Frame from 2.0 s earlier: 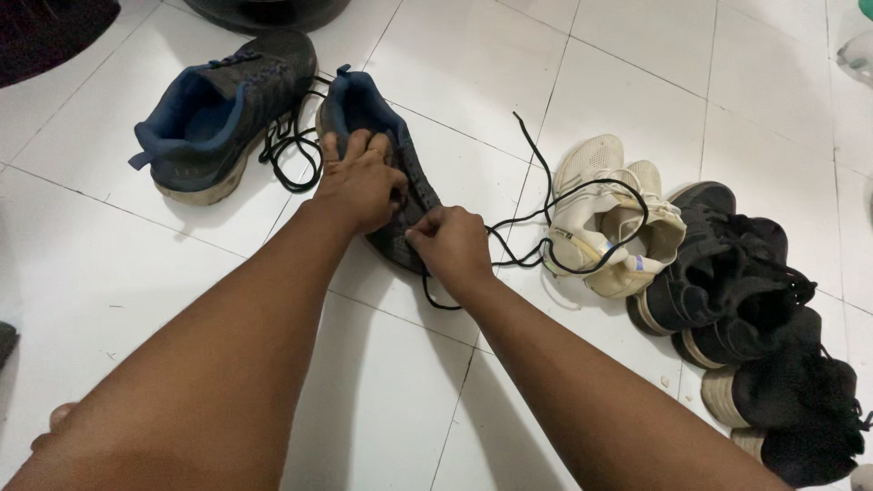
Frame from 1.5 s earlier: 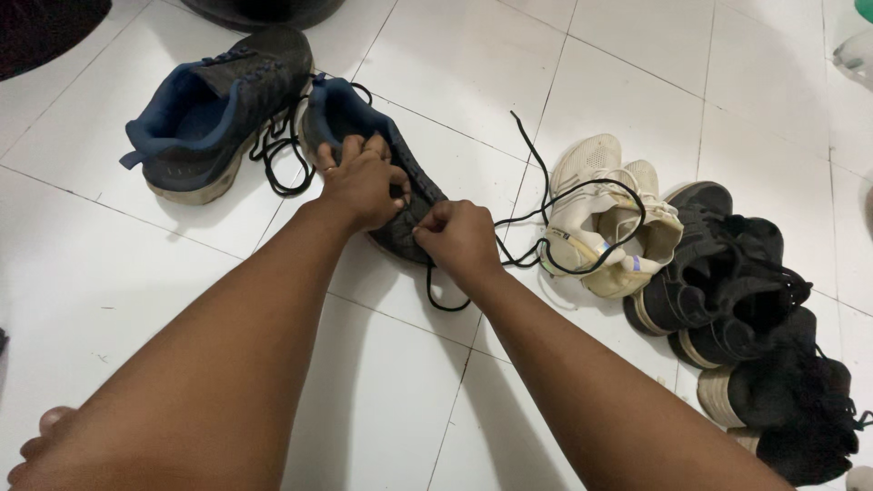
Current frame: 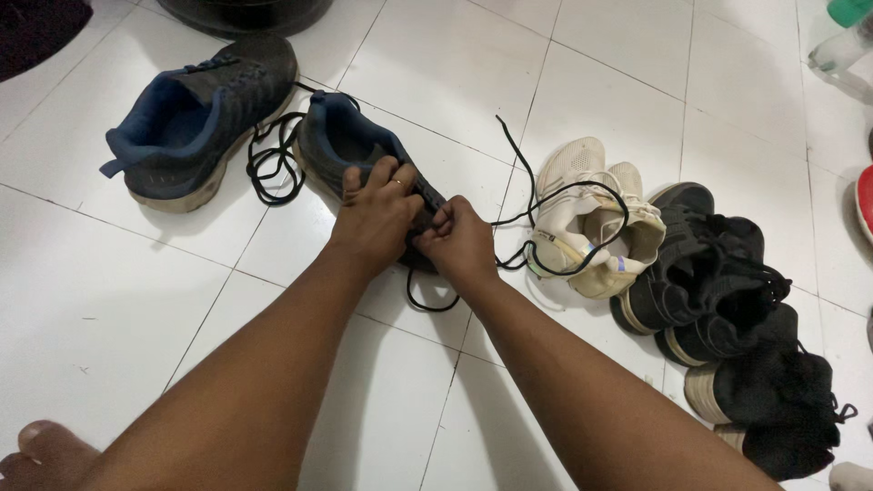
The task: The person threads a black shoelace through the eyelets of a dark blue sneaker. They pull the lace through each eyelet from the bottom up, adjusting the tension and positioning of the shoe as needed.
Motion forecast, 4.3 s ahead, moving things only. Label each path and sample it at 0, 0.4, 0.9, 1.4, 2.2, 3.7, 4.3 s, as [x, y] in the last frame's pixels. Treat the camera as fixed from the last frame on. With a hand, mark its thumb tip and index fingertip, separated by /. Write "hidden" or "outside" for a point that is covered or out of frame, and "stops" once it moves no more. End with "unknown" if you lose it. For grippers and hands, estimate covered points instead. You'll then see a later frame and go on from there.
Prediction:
dark blue sneaker: [371, 177] [375, 175] [386, 186] stops
black shoelace: [507, 245] [506, 246] [419, 234] [496, 224] [498, 139] [354, 97] [409, 77]
left hand: [401, 225]/[410, 214] [399, 212]/[411, 200] [284, 78]/[290, 70] [452, 184]/[442, 165] [517, 102]/[515, 135] [394, 22]/[370, 72] [457, 30]/[423, 83]
right hand: [418, 240]/[439, 227] [410, 255]/[430, 234] [418, 257]/[433, 236] [473, 134]/[477, 133] [531, 75]/[542, 64] outside [551, 37]/outside

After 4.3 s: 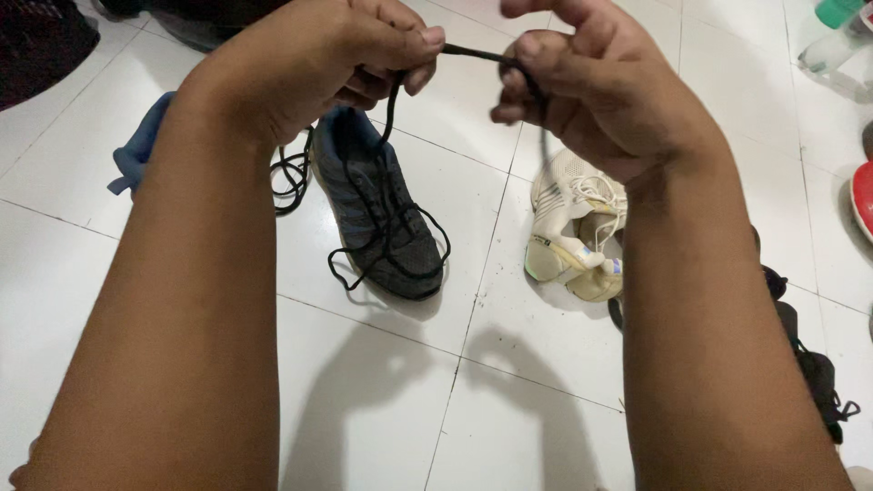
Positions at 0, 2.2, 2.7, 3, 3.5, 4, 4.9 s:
dark blue sneaker: [379, 199] [372, 215] [365, 217] [363, 214] [365, 213] [367, 213] [364, 207]
black shoelace: [398, 89] [340, 178] [416, 248] [397, 242] [418, 263] [406, 266] [410, 256]
left hand: [441, 44]/[411, 93] [366, 19]/outside [308, 198]/[298, 163] [357, 255]/[345, 220] [359, 248]/[347, 235] [384, 234]/[379, 205] [398, 224]/[384, 233]
right hand: [529, 47]/[509, 14] [406, 292]/[441, 247] [500, 140]/[493, 146] [411, 247]/[423, 228] [514, 175]/[503, 185] [421, 254]/[426, 249] [417, 253]/[425, 251]

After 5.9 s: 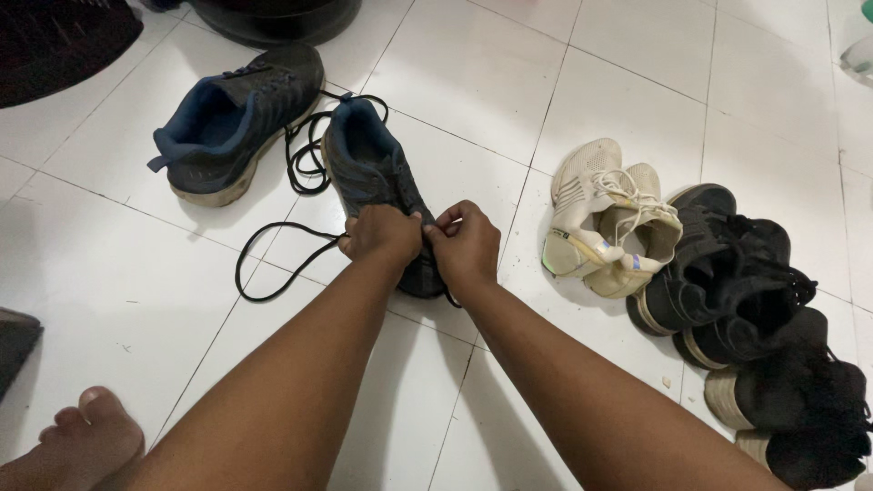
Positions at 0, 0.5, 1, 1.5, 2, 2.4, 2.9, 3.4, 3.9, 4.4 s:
dark blue sneaker: [385, 192] [386, 194] [385, 195] [391, 192] [396, 190] [410, 205] [415, 204] stops
black shoelace: [423, 239] [424, 242] [424, 236] [425, 228] [440, 234] [446, 249] [454, 251] [449, 236] [443, 236] [445, 227]
left hand: [418, 216]/[403, 231] [421, 218]/[417, 229] [419, 218]/[414, 229] [419, 221]/[415, 225] [423, 217]/[419, 223] [430, 237]/[424, 240] [454, 264]/[424, 243] [448, 301]/[418, 247] [443, 320]/[424, 240] [436, 315]/[427, 235]
right hand: [427, 229]/[441, 227] [423, 241]/[440, 232] [427, 230]/[439, 225] [428, 213]/[439, 219] [445, 179]/[449, 184] [461, 166]/[465, 170] [457, 209]/[480, 223] [529, 119]/[531, 139] [438, 229]/[459, 239] [449, 203]/[459, 210]

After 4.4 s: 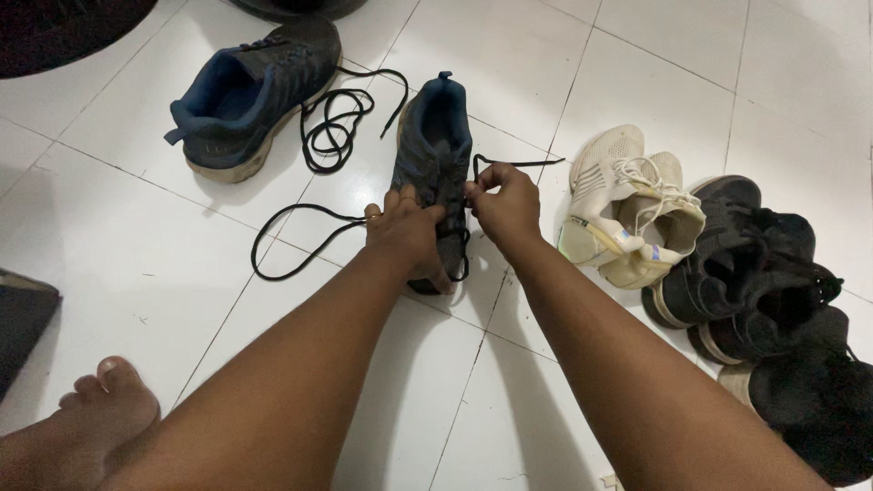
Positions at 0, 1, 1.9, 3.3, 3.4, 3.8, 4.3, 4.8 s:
dark blue sneaker: [434, 180] [434, 153] [432, 157] [438, 151] [438, 152] [435, 150] [437, 151] [431, 158]
black shoelace: [461, 211] [457, 212] [444, 228] [468, 183] [467, 180] [458, 190] [461, 180] [435, 190]
left hand: [449, 299]/[442, 219] [440, 266]/[428, 203] [437, 242]/[406, 231] [417, 248]/[427, 192] [421, 249]/[429, 192] [443, 265]/[428, 202] [443, 235]/[423, 189] [410, 179]/[400, 183]
right hand: [466, 186]/[476, 194] [479, 232]/[479, 222] [479, 223]/[469, 230] [600, 69]/[602, 75] [596, 88]/[609, 91] [463, 192]/[473, 183] [517, 123]/[542, 113] [453, 181]/[469, 166]

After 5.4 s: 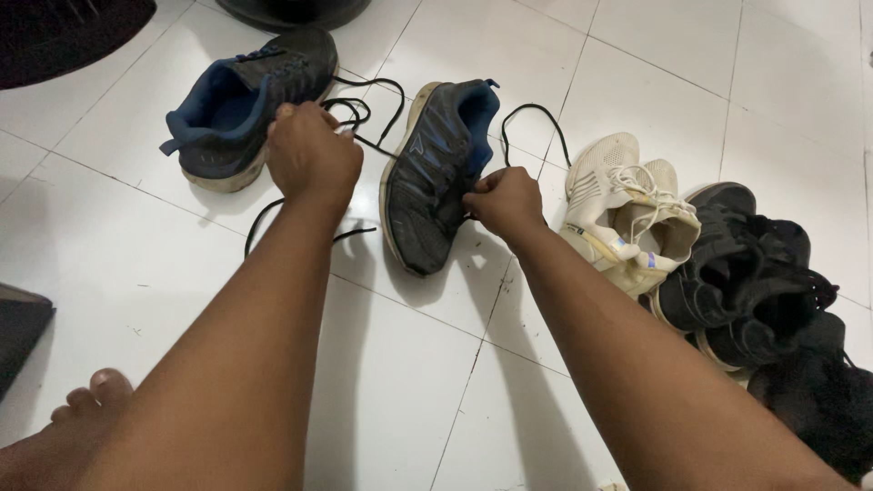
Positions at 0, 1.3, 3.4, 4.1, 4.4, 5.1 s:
dark blue sneaker: [435, 175] [427, 173] [421, 175] [412, 169] stops
black shoelace: [443, 194] [422, 200] [463, 185] [455, 206] stops
left hand: [346, 128]/[327, 122] [413, 180]/[404, 181] [398, 170]/[388, 158] [431, 183]/[419, 160] [436, 179]/[445, 160] [439, 196]/[443, 188]
right hand: [468, 202]/[478, 200] [438, 197]/[458, 157] [654, 15]/[636, 9] [450, 212]/[458, 209] stops

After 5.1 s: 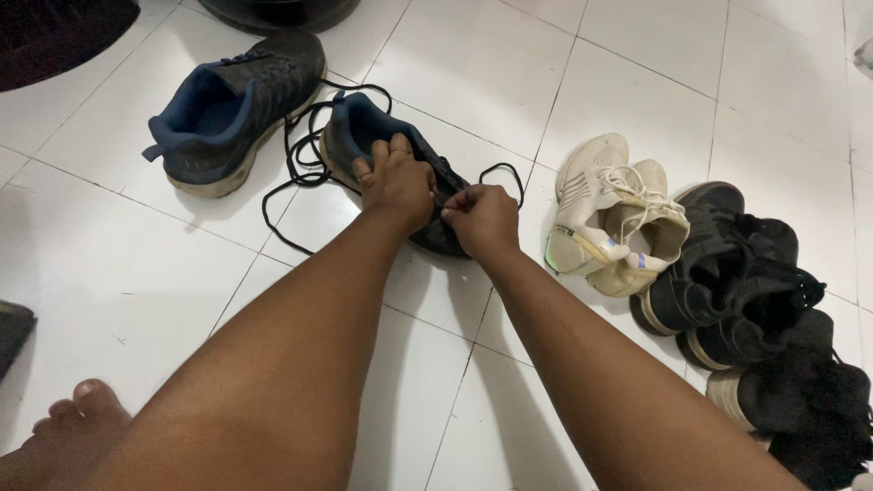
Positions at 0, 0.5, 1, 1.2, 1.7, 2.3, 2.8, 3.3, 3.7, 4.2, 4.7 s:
dark blue sneaker: [402, 175] [401, 176] [402, 177] [400, 177] [397, 176] [398, 179] [399, 180] [407, 182] [418, 179] stops
black shoelace: [446, 205] [446, 205] [443, 205] [443, 205] [439, 202] [432, 203] [431, 203] [436, 179] [465, 160] [441, 162] [408, 149]
left hand: [429, 198]/[433, 190] [430, 197]/[432, 191] [426, 207]/[433, 190] [418, 205]/[432, 189] [417, 206]/[430, 192] [420, 212]/[427, 195] [423, 214]/[429, 198] [408, 209]/[430, 198] [460, 206]/[452, 187] [428, 139]/[420, 143] outside
right hand: [446, 214]/[452, 209] [447, 217]/[451, 212] [445, 213]/[450, 208] [442, 213]/[455, 207] [452, 206]/[474, 182] [431, 217]/[443, 201] [430, 212]/[437, 205] [452, 110]/[460, 113] outside [466, 234]/[483, 180] [467, 233]/[510, 172]

